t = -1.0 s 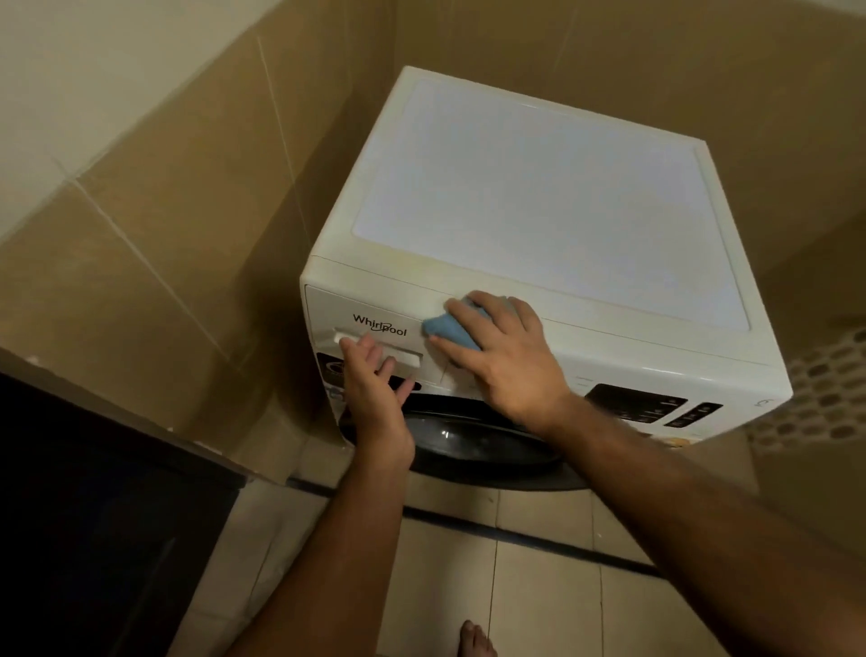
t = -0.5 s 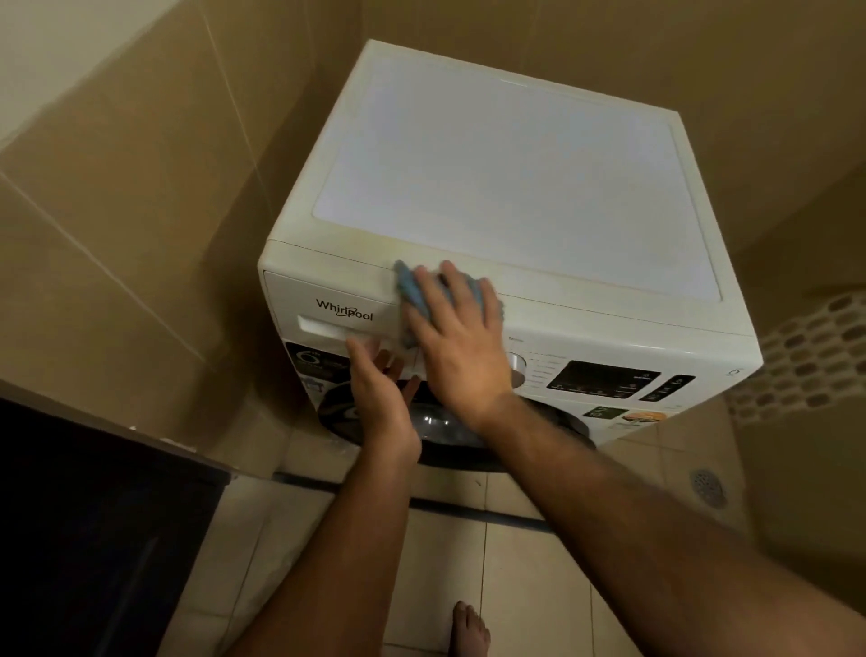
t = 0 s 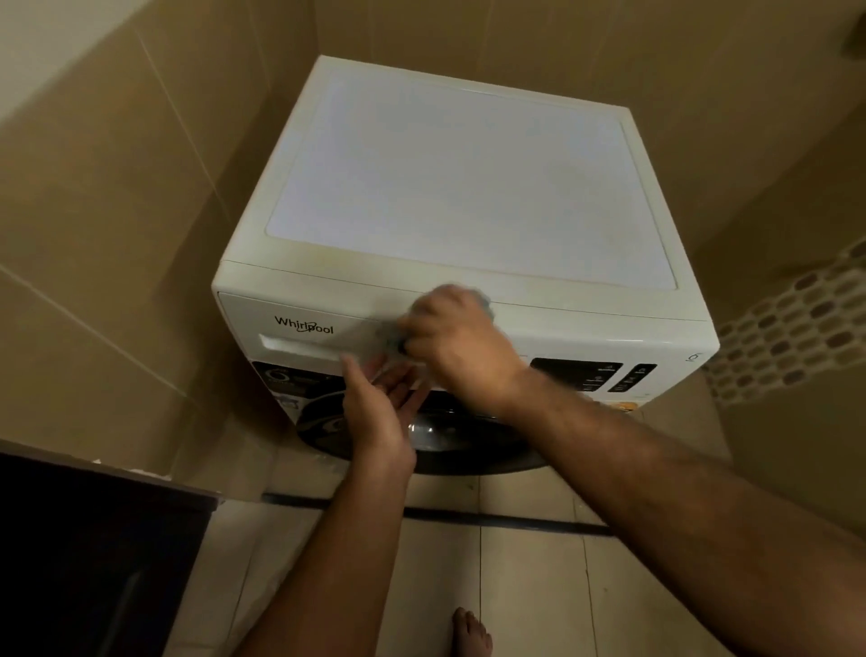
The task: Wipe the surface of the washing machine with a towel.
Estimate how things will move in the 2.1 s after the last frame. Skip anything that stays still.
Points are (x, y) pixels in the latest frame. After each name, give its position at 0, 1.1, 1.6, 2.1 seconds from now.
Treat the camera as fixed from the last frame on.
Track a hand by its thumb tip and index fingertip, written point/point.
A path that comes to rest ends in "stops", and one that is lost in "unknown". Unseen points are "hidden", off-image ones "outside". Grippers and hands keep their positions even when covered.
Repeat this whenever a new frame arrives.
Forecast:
blue towel: (440, 322) (437, 393) (845, 379) hidden
left hand: (346, 355)/(390, 352) (403, 350)/(424, 365) (792, 309)/(777, 266) unknown
right hand: (413, 361)/(410, 357) (438, 398)/(432, 379) outside unknown

